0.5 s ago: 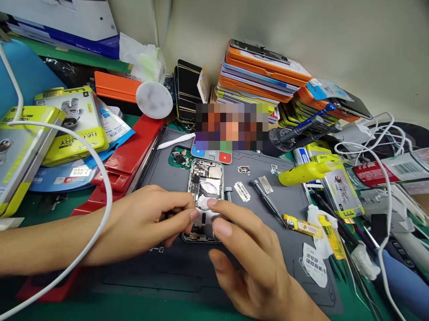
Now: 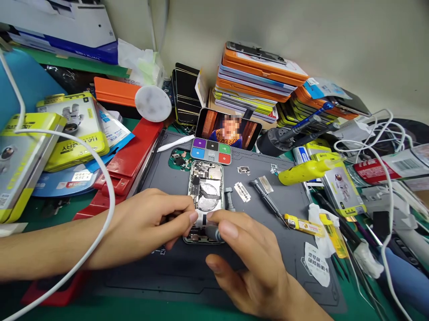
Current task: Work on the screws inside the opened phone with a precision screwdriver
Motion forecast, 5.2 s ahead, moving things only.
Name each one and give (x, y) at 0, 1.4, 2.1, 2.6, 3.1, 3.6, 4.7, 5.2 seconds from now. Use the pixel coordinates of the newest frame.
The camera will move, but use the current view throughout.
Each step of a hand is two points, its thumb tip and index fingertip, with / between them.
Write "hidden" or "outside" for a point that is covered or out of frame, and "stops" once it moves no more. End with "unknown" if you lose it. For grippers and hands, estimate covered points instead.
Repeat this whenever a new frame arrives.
gray precision screwdriver: (217, 234) (222, 233) (224, 232) (248, 231) (233, 236) (236, 235) (249, 228) (246, 214)
left hand: (199, 215)/(178, 239) (199, 217)/(179, 238) (201, 222)/(196, 235) (200, 219)/(197, 231) (199, 218)/(196, 231) (199, 221)/(196, 233) (199, 244)/(205, 253) (201, 247)/(214, 250)
right hand: (216, 252)/(210, 219) (233, 249)/(218, 220) (218, 237)/(220, 215) (237, 238)/(270, 211) (231, 244)/(244, 216) (233, 244)/(252, 216) (245, 236)/(271, 195) (250, 215)/(267, 177)

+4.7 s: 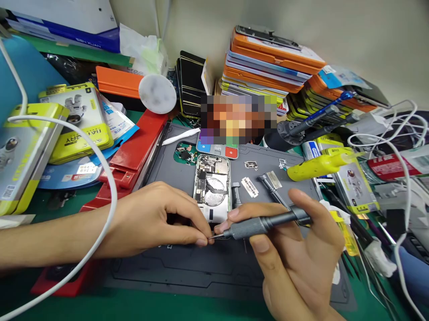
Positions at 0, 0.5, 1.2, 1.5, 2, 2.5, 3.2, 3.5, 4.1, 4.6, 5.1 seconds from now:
gray precision screwdriver: (264, 225) (259, 210) (258, 205) (267, 198) (262, 214) (246, 220) (234, 222) (227, 228) (229, 233) (223, 231) (221, 231)
left hand: (208, 240)/(214, 249) (211, 243)/(225, 246) (213, 237)/(224, 241) (211, 202)/(205, 224) (206, 190)/(174, 219) (208, 194)/(173, 219) (208, 192)/(174, 219) (207, 197)/(173, 220) (208, 205)/(175, 222) stops
right hand: (257, 233)/(291, 190) (263, 212)/(283, 172) (267, 204)/(278, 165) (279, 196)/(291, 158) (248, 221)/(296, 186) (235, 229)/(270, 202) (226, 233)/(252, 207) (228, 239)/(234, 203) (248, 246)/(230, 217) (255, 252)/(219, 230) (252, 255)/(216, 232)

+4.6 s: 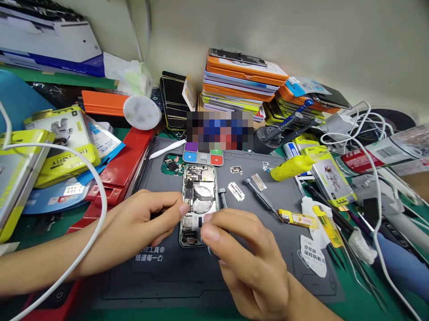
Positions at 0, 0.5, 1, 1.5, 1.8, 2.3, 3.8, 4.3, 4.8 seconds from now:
gray precision screwdriver: (202, 235) (201, 235) (199, 236) (200, 239) (200, 237) (254, 216) (241, 210) (239, 208) (237, 208)
left hand: (193, 209)/(161, 234) (191, 210)/(163, 232) (189, 213)/(164, 232) (191, 201)/(163, 228) (193, 199)/(168, 224) (199, 222)/(197, 232) (197, 230)/(204, 234) (196, 230)/(201, 234) (195, 229)/(200, 233)
right hand: (232, 252)/(196, 234) (230, 255)/(194, 237) (226, 255)/(193, 238) (214, 254)/(189, 237) (208, 250)/(189, 240) (244, 227)/(293, 183) (241, 216)/(261, 171) (241, 211)/(258, 170) (239, 212)/(256, 172)

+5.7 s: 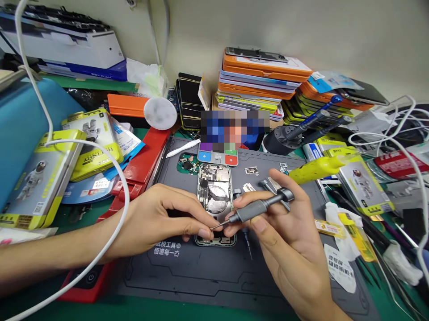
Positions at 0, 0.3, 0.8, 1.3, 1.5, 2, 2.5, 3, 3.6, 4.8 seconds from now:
right hand: (258, 209)/(272, 173) (257, 211)/(270, 175) (258, 208)/(270, 172) (255, 206)/(264, 170) (254, 207)/(264, 172) (254, 207)/(266, 172) (254, 207)/(260, 172) stops

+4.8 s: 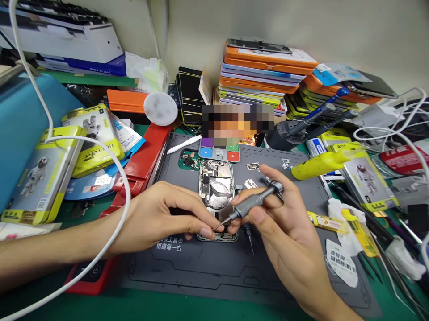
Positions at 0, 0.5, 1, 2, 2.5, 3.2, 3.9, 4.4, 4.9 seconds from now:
gray precision screwdriver: (251, 204) (250, 204) (249, 204) (249, 228) (244, 231) (242, 231) (233, 238) stops
left hand: (216, 233)/(225, 235) (215, 232)/(225, 233) (216, 231)/(224, 234) (213, 204)/(195, 227) (214, 206)/(199, 230) (214, 209)/(198, 231) (213, 210)/(199, 232) (215, 209)/(200, 232) (214, 211)/(192, 235)
right hand: (256, 200)/(262, 168) (255, 199)/(260, 168) (255, 199)/(261, 168) (250, 228)/(261, 199) (245, 232)/(255, 203) (243, 233)/(248, 203) (265, 250)/(237, 227) (270, 246)/(230, 244) (277, 262)/(229, 242)

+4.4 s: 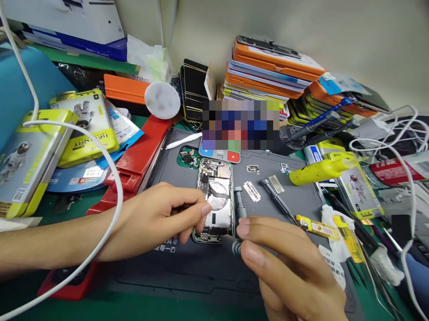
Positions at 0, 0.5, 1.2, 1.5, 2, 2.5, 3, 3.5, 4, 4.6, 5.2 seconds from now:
gray precision screwdriver: (237, 247) (236, 246) (269, 229) (267, 210) (256, 218) (263, 207) (263, 207) hidden hidden hidden hidden
blue-gray precision screwdriver: (241, 211) (241, 211) (241, 211) (241, 211) (241, 211) (250, 206) (257, 197) (226, 193) (219, 195) (214, 202) (235, 193)
left hand: (214, 210)/(197, 233) (214, 213)/(189, 236) (212, 209)/(193, 233) (212, 208)/(196, 236) (212, 207)/(195, 233) (216, 205)/(193, 230) (209, 164)/(184, 192) (200, 179)/(175, 191) (199, 171)/(172, 191) (195, 181)/(191, 187) (201, 204)/(203, 209)
right hand: (274, 253)/(232, 250) (282, 272)/(232, 248) (261, 235)/(283, 200) (259, 194)/(258, 179) (230, 211)/(246, 213) (256, 208)/(257, 218) (264, 192)/(272, 155) (221, 201)/(237, 165) (216, 204)/(225, 168) (222, 217)/(225, 182) (231, 204)/(262, 161)

